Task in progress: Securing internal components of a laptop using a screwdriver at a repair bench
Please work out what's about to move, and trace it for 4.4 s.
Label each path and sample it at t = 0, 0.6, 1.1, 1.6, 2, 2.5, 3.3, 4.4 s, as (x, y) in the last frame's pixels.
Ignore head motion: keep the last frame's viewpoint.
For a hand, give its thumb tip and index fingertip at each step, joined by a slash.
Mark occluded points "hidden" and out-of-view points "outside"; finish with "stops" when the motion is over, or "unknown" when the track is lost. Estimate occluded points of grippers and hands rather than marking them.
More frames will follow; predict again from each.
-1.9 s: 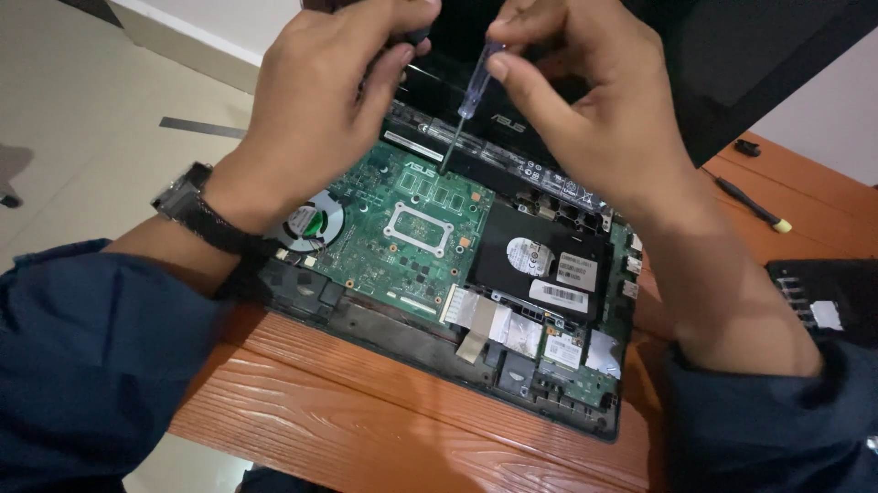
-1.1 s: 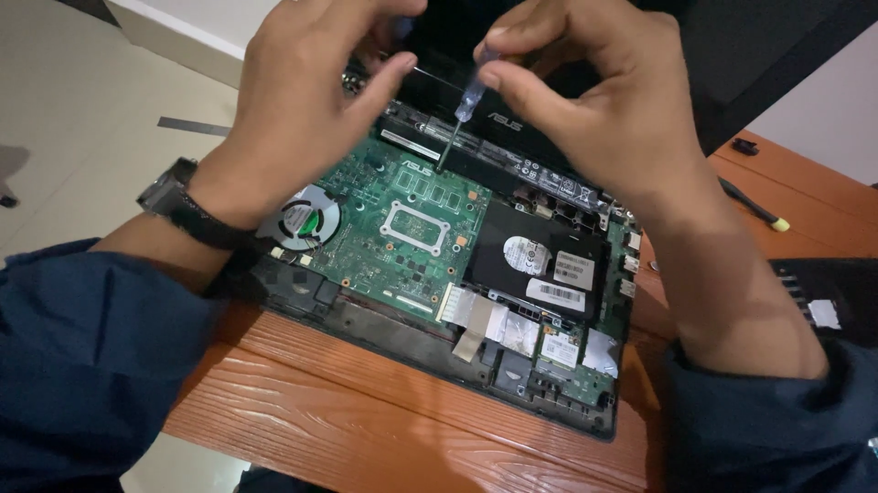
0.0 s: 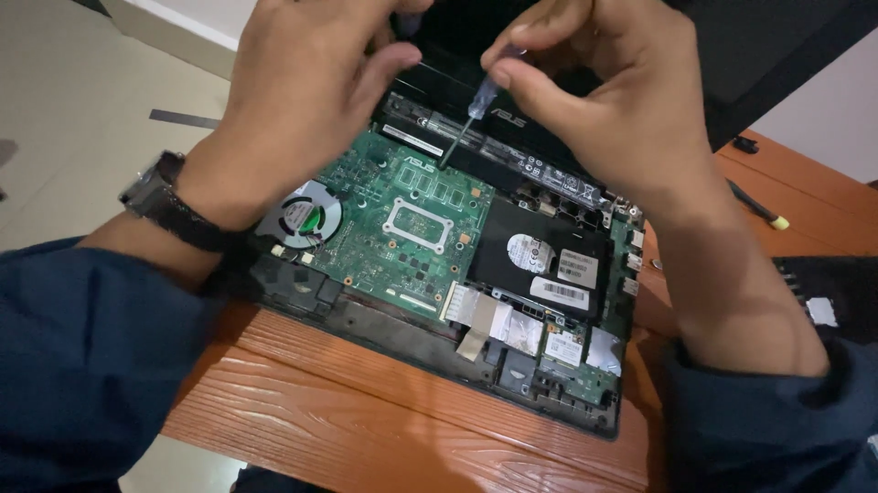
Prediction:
black screwdriver with blue cap: (403, 30) (393, 25) (399, 22) (405, 32) (402, 20) (399, 22) (413, 27) (380, 25)
left hand: (407, 46)/(414, 6) (416, 54)/(403, 4) (409, 43)/outside (400, 59)/outside (403, 66)/outside (419, 58)/outside (418, 66)/outside (410, 71)/outside
right hand: (493, 70)/(530, 52) (490, 67)/(515, 46) (507, 59)/(525, 50) (486, 70)/(529, 58) (489, 69)/(532, 62) (492, 68)/(528, 58) (489, 74)/(524, 61) (509, 55)/(495, 31)

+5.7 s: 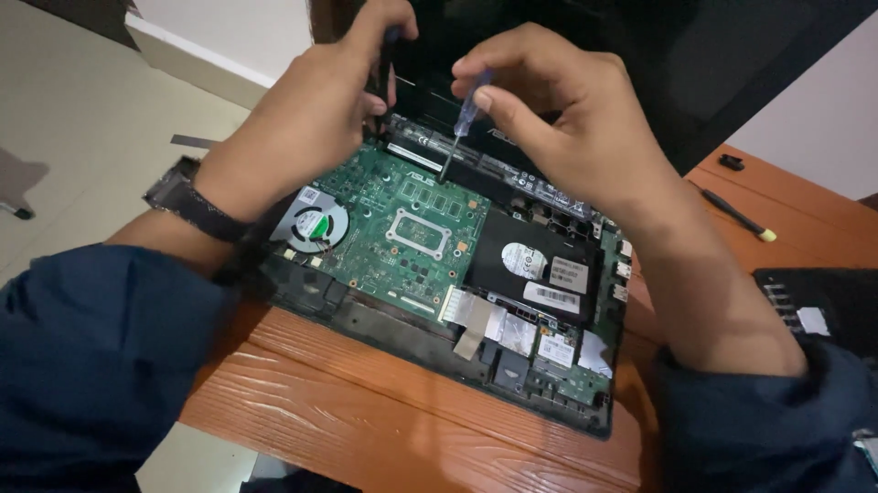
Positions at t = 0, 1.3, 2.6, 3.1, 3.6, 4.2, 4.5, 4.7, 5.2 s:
clear purple-handled screwdriver: (462, 126) (469, 130) (473, 129) (473, 128) (475, 122) stops
black screwdriver with blue cap: (384, 75) (381, 80) (395, 52) (401, 55) (397, 55) (398, 53) (396, 58) (394, 61) (353, 17)
left hand: (363, 113)/(409, 37) (384, 58)/(404, 8) (404, 59)/(398, 34) (400, 59)/(412, 37) (410, 73)/(403, 31) (403, 67)/(395, 35) (417, 77)/(401, 35) (420, 76)/(408, 47) (382, 27)/(364, 5)
right hand: (476, 95)/(462, 75) (482, 98)/(456, 81) (485, 88)/(463, 74) (492, 88)/(467, 72) (512, 74)/(470, 74) (491, 85)/(469, 37) (490, 87)/(470, 63) (493, 84)/(472, 63) (499, 82)/(477, 62)

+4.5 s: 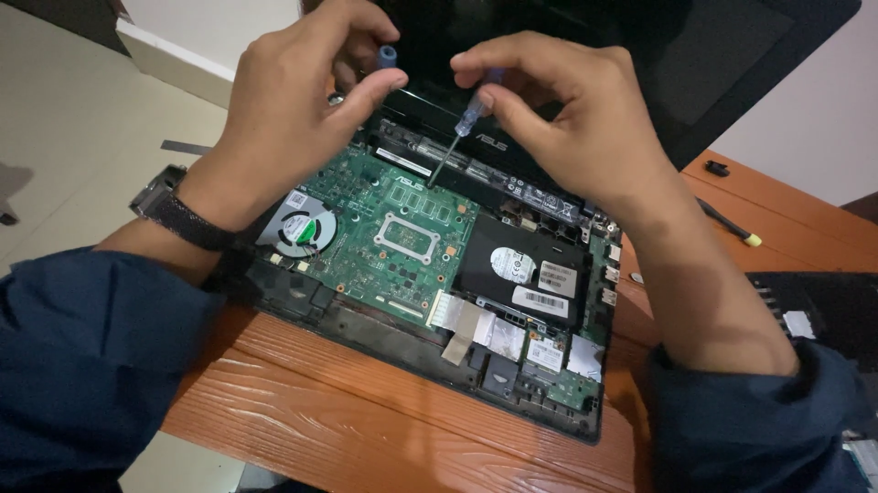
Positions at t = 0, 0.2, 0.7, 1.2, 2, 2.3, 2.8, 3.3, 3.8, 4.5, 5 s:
black screwdriver with blue cap: (383, 62) (380, 64) (339, 20) (348, 36) (349, 38) (348, 38) (350, 39) (345, 33) (364, 61) (406, 67) (346, 38)
left hand: (404, 80)/(387, 39) (407, 79)/(394, 50) (368, 31)/(350, 8) (375, 45)/(360, 25) (377, 49)/(360, 27) (377, 52)/(362, 27) (377, 54)/(361, 28) (378, 50)/(350, 15) (383, 96)/(375, 21) (397, 108)/(407, 44) (373, 61)/outside

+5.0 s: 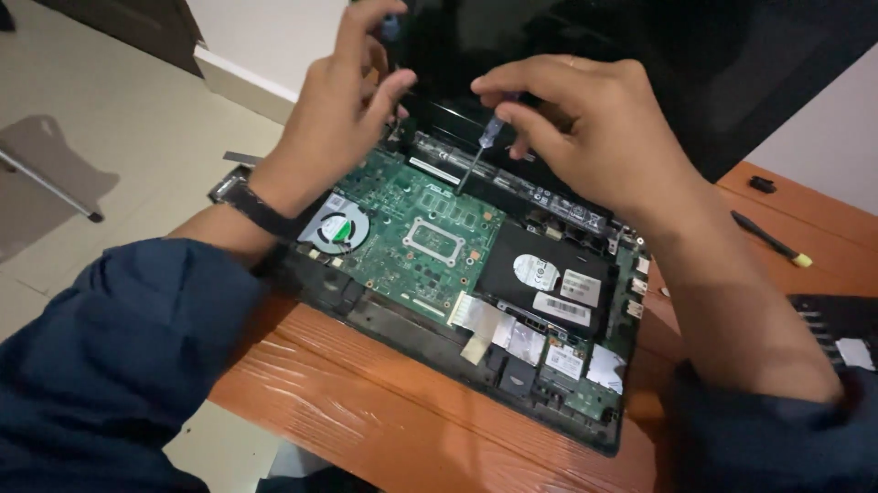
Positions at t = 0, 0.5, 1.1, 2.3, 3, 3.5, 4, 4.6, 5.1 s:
black screwdriver with blue cap: (388, 58) (384, 63) (384, 63) (379, 62) (379, 60) (376, 63) (384, 79) (374, 52) (379, 49)
left hand: (411, 78)/(395, 7) (388, 90)/(384, 8) (389, 94)/(385, 29) (387, 87)/(376, 43) (388, 91)/(376, 32) (389, 97)/(378, 29) (378, 62)/(396, 25) (385, 63)/(387, 35) (399, 72)/(377, 49)

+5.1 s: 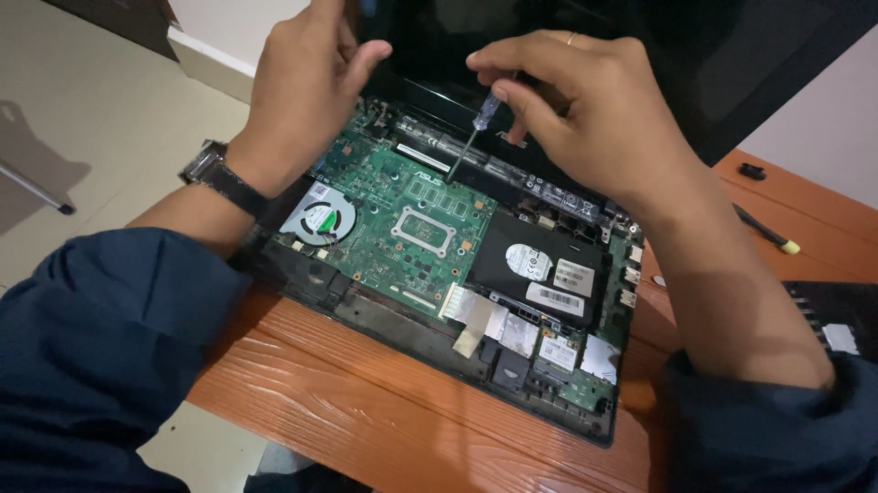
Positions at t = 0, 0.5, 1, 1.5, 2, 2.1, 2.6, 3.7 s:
black screwdriver with blue cap: (362, 27) (382, 56) (384, 55) (364, 47) (358, 32) (358, 37) (365, 45) (371, 49)
left hand: (384, 52)/(361, 26) (392, 75)/(384, 68) (396, 85)/(367, 69) (374, 76)/(366, 60) (382, 66)/(366, 41) (383, 75)/(367, 36) (385, 78)/(366, 50) (395, 87)/(361, 60)

